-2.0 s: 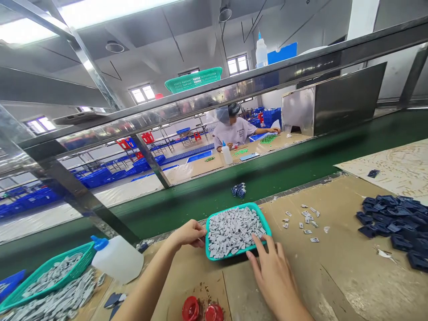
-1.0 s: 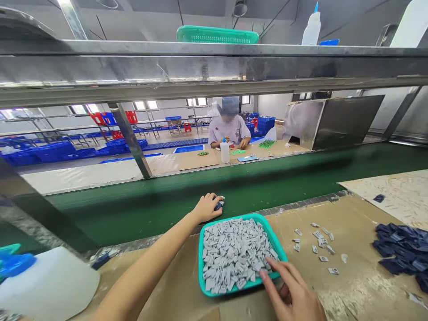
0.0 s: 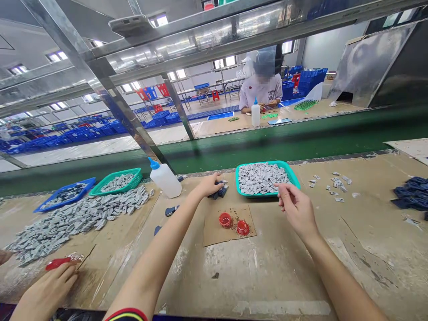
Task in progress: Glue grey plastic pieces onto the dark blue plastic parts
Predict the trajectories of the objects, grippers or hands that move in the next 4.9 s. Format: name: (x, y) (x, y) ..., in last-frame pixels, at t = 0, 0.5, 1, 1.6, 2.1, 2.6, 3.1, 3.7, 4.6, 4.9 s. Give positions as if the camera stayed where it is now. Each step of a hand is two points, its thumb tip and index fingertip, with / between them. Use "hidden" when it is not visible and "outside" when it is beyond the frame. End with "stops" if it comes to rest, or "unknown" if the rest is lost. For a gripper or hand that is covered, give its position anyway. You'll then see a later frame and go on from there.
dark blue plastic part: hidden (202, 193) (192, 230) (204, 231) (207, 234) (231, 231) (236, 233) (189, 222) (169, 221) (169, 221)
small grey plastic piece: hidden (253, 221) (244, 224) (240, 225) (241, 225) (242, 229) (239, 231) (188, 220) hidden hidden
left hand: (224, 181)/(222, 176) (200, 191)/(205, 187) (192, 232)/(194, 224) (205, 234)/(205, 226) (210, 237)/(209, 228) (237, 236)/(231, 227) (243, 238)/(239, 227) (195, 226)/(192, 214) (218, 198)/(219, 192) (210, 201)/(212, 193)
right hand: (280, 189)/(273, 188) (250, 219)/(252, 222) (243, 222)/(248, 226) (241, 224)/(245, 229) (242, 222)/(246, 226) (241, 226)/(248, 227) (240, 232)/(251, 226) (274, 184)/(272, 181) (243, 223)/(247, 228) (241, 223)/(246, 229)

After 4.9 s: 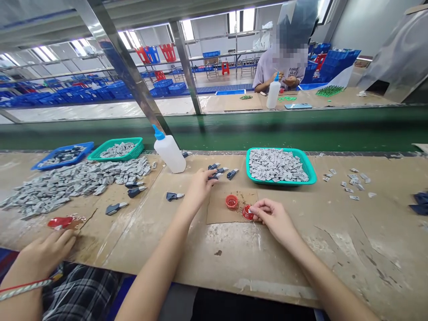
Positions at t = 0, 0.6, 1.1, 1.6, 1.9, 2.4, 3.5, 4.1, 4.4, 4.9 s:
dark blue plastic part: (214, 176) (219, 215) (242, 217) (243, 213) (205, 199) (180, 192) (184, 180) stops
dark blue plastic part: hidden hidden hidden hidden hidden hidden (194, 198) (215, 207) (243, 211) (252, 211)
small grey plastic piece: (250, 210) (252, 207) (249, 216) (242, 212) (200, 195) hidden hidden hidden hidden hidden
small grey plastic piece: hidden hidden hidden hidden hidden (280, 165) (249, 209) (253, 207) (253, 210) (248, 209)
left hand: (216, 180)/(218, 172) (222, 217)/(220, 210) (245, 222)/(243, 212) (255, 223)/(246, 200) (209, 202)/(201, 186) (179, 196)/(184, 183) (194, 202)/(193, 193) (218, 212)/(214, 204) (244, 216)/(238, 207) (251, 218)/(248, 207)
right hand: (250, 206)/(253, 212) (252, 202)/(255, 208) (248, 213)/(251, 217) (251, 212)/(254, 209) (282, 170)/(282, 168) (281, 165)/(279, 169) (249, 207)/(253, 211) (252, 205)/(255, 210) (255, 209)/(256, 213) (252, 211)/(256, 210)

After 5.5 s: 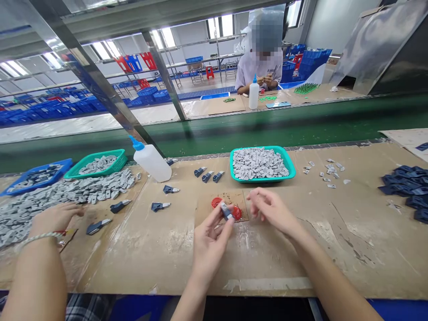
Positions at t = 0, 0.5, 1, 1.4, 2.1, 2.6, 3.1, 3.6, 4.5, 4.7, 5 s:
dark blue plastic part: (226, 211) (168, 198) (168, 203) stops
dark blue plastic part: (217, 177) (217, 177) (218, 174) (205, 170) (200, 214) (226, 218) (229, 221) (225, 207) (166, 198) (156, 197) (156, 197)
small grey plastic piece: (251, 193) (249, 194) (251, 200) (235, 213) (235, 212) (234, 216) (232, 220) (225, 206) hidden hidden hidden
left hand: (234, 220)/(226, 201) (167, 206)/(171, 193) (225, 176)/(221, 172) (210, 173)/(210, 168) (201, 216)/(197, 208) (227, 223)/(225, 214) (229, 227)/(231, 216) (230, 212)/(220, 192) (175, 185)/(176, 175) (204, 177)/(203, 172) (211, 176)/(208, 172)
right hand: (249, 195)/(249, 203) (251, 192)/(251, 195) (250, 195)/(252, 199) (233, 209)/(238, 213) (232, 207)/(239, 212) (235, 210)/(240, 216) (234, 217)/(237, 214) (244, 198)/(241, 205) (254, 170)/(258, 171) (257, 180)/(265, 185) (267, 178)/(265, 182)

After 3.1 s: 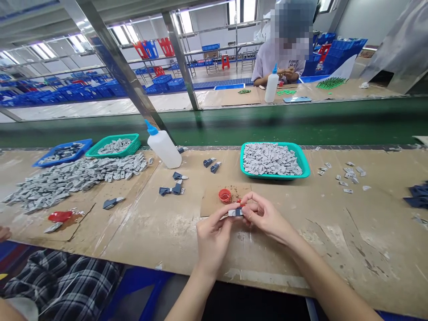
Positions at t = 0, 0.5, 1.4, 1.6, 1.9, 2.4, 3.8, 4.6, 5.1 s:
dark blue plastic part: (235, 212) (233, 198) (173, 183) (165, 181) stops
dark blue plastic part: (215, 167) (215, 167) (215, 167) (213, 165) (212, 164) (192, 195) (235, 213) (221, 209) (170, 197)
small grey plastic piece: (238, 211) (232, 197) hidden hidden hidden hidden hidden hidden hidden
small grey plastic piece: hidden hidden hidden hidden (277, 178) (244, 202) (239, 211) (228, 206) hidden
left hand: (234, 218)/(237, 207) (236, 203)/(228, 182) (183, 171)/(185, 162) (212, 167)/(211, 162) (219, 166)/(216, 163) (191, 196)/(190, 188) (235, 217)/(231, 210) (232, 210)/(221, 197) (180, 201)/(167, 183)
right hand: (240, 208)/(243, 206) (253, 191)/(249, 198) (265, 164)/(269, 166) (268, 174)/(276, 180) (279, 173)/(276, 178) (244, 198)/(249, 205) (238, 205)/(244, 212) (257, 184)/(258, 190) (279, 169)/(281, 169)

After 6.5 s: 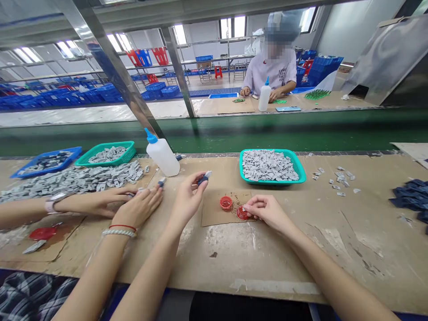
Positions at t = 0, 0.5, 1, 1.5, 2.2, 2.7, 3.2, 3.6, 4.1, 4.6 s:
dark blue plastic part: (203, 178) (214, 210) (239, 216) (246, 220) (249, 220) (246, 215) (247, 217) (249, 219) (234, 214) (224, 217)
small grey plastic piece: (244, 209) (249, 205) (248, 213) (249, 218) (247, 221) (251, 215) (248, 217) (249, 217) (235, 217) hidden
left hand: (207, 181)/(208, 173) (218, 215)/(212, 209) (241, 222)/(234, 216) (245, 223)/(244, 219) (248, 225)/(248, 217) (250, 218)/(245, 203) (254, 223)/(248, 206) (253, 223)/(250, 207) (230, 214)/(237, 203) (223, 218)/(224, 202)
right hand: (242, 205)/(247, 209) (250, 202)/(254, 206) (249, 209)/(253, 213) (248, 214)/(252, 214) (251, 219)/(252, 219) (260, 202)/(252, 212) (254, 216)/(254, 217) (252, 218)/(254, 220) (278, 183)/(260, 196) (275, 187)/(259, 199)

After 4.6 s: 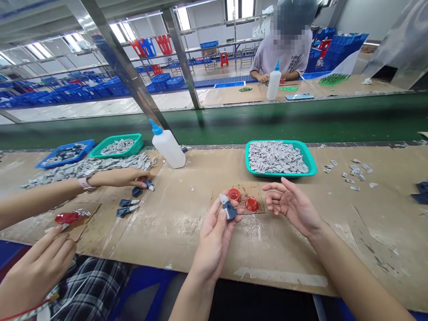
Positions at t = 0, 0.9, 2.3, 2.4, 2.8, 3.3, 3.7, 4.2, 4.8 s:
dark blue plastic part: (228, 208) (150, 186) hidden hidden hidden hidden hidden hidden hidden
left hand: (227, 209)/(228, 193) (148, 202)/(148, 180) (125, 218)/(112, 205) (123, 214)/(111, 203) (169, 205)/(174, 200) (191, 196)/(186, 183) (188, 193)/(184, 178) (185, 190)/(181, 174) (173, 189)/(168, 174)
right hand: (282, 179)/(264, 191) (275, 182)/(265, 187) (273, 191)/(267, 193) (273, 190)/(267, 193) (276, 186)/(271, 189) (280, 183)/(274, 186) (282, 184)/(277, 186) (284, 187)/(279, 185) (281, 184)/(275, 186)

